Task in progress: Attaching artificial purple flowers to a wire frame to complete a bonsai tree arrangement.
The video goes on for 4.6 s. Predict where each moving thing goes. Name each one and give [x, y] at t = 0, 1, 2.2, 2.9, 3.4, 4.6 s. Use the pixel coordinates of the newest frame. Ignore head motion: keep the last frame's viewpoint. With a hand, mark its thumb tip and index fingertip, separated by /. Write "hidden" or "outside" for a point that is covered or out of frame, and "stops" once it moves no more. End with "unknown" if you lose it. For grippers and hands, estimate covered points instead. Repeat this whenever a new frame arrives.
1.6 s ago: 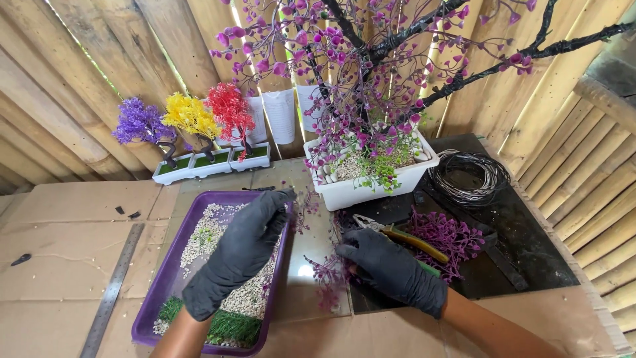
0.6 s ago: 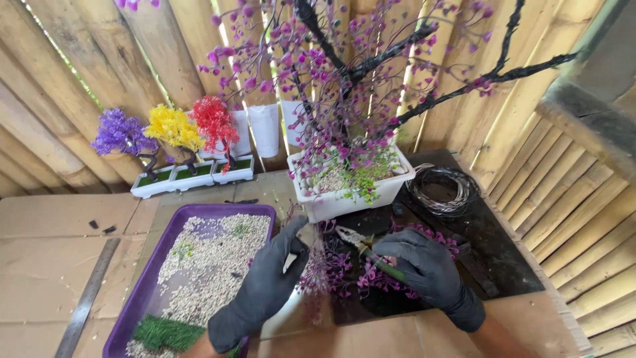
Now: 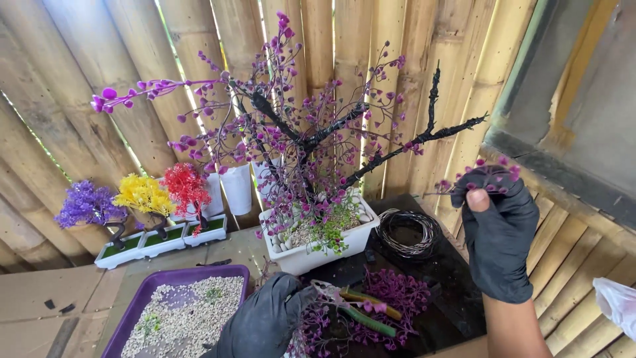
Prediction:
large purple flower sprig: [482, 177] [437, 90] [434, 91] [436, 92] [434, 91] [415, 123]
left hand: [308, 292]/[303, 285] [353, 171]/[352, 163] [341, 166]/[340, 162] [341, 168]/[338, 166] [338, 166]/[332, 168] [341, 152]/[340, 157]
right hand: [472, 191]/[476, 184] [419, 82]/[424, 91] [416, 87]/[423, 95] [417, 90]/[427, 95] [419, 90]/[428, 96] [378, 103]/[385, 100]

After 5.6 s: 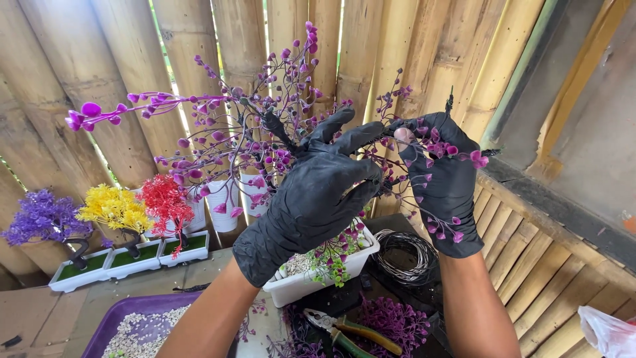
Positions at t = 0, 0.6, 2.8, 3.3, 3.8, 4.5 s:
large purple flower sprig: [437, 157] [437, 158] [544, 278] [540, 284] [609, 123] [447, 139]
left hand: [376, 174]/[376, 184] [377, 178]/[376, 187] [483, 263]/[468, 248] [489, 274]/[469, 256] [418, 211]/[422, 157] [377, 156]/[372, 104]
right hand: [437, 125]/[422, 125] [395, 134]/[403, 129] [542, 232]/[544, 246] [504, 283]/[500, 243] [522, 128]/[520, 129] [401, 121]/[400, 118]

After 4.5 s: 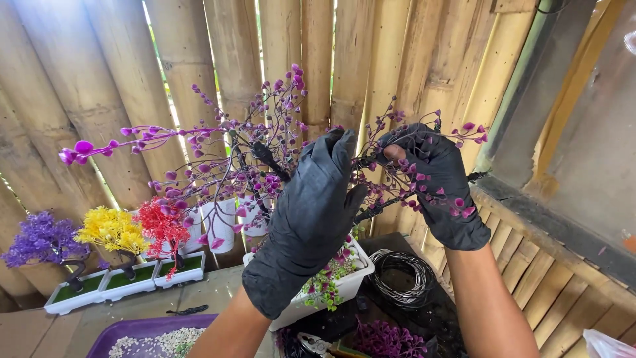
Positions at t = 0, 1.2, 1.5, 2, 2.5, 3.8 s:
left hand: [361, 181]/[352, 132] [367, 182]/[363, 148] [364, 183]/[361, 147] [362, 182]/[359, 147] [364, 185]/[362, 149] [363, 198]/[361, 159]
right hand: [384, 146]/[383, 144] [383, 149]/[383, 146] [384, 147]/[382, 144] [384, 147]/[381, 146] [377, 154]/[376, 147] [391, 162]/[397, 160]

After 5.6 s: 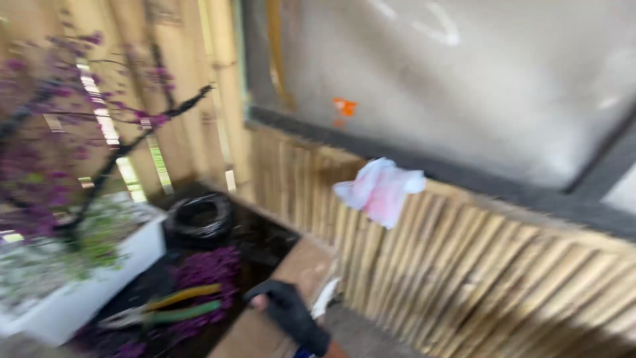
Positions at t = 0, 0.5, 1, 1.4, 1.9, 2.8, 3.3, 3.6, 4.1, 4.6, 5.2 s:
right hand: [258, 300]/[254, 301] [260, 307]/[255, 306] [238, 299]/[233, 296] [189, 333]/[174, 307] [188, 350]/[163, 337] unknown

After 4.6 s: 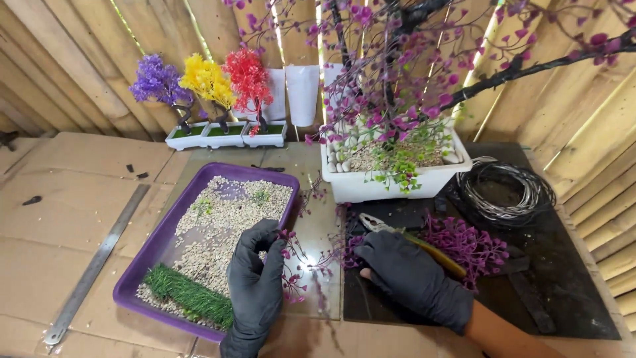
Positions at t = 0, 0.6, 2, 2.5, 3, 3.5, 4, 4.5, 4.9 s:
small purple flower sprig: [291, 264] [302, 257] [276, 258] stops
small purple flower cluster: hidden hidden [353, 254] [572, 250] [550, 283] stops
thin purple flower sprig: hidden hidden hidden [313, 299] [313, 299] [312, 296] [425, 234] outside [552, 105]
left hand: [280, 243]/[276, 226] [287, 251]/[292, 234] [327, 272]/[330, 264] [314, 334]/[309, 300] [300, 317]/[299, 309] [295, 309]/[294, 289] [373, 260]/[381, 248] [453, 171]/[457, 136] [475, 142]/[477, 97]
right hand: [361, 273]/[359, 253] [349, 309]/[348, 308] [371, 268]/[365, 232] [577, 258]/[571, 247] [462, 304]/[453, 274] [338, 289]/[337, 286] [385, 251]/[385, 246] [532, 108]/[545, 107] [502, 98]/[505, 100]

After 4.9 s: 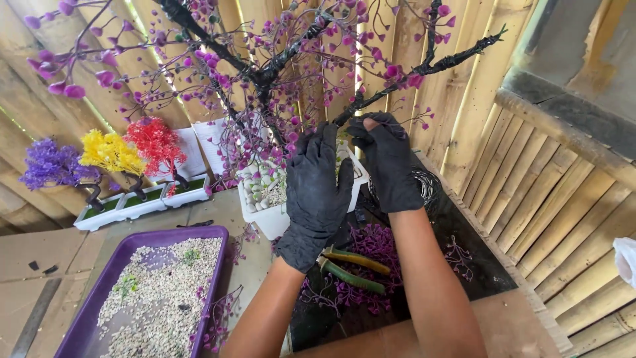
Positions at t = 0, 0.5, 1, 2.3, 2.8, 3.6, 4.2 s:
thin purple flower sprig: [405, 117] [394, 121] [391, 122] [388, 124] [378, 126] stops
left hand: [347, 159]/[335, 125] [344, 148]/[332, 120] [342, 152]/[332, 125] [342, 154]/[335, 123] [347, 179]/[330, 140] [213, 321]/[208, 308] [227, 310]/[225, 296]
right hand: [365, 120]/[367, 121] [361, 121]/[359, 120] [363, 123]/[354, 119] [349, 128]/[337, 124] [359, 139]/[358, 135] [250, 316]/[253, 305] [281, 291]/[269, 274]

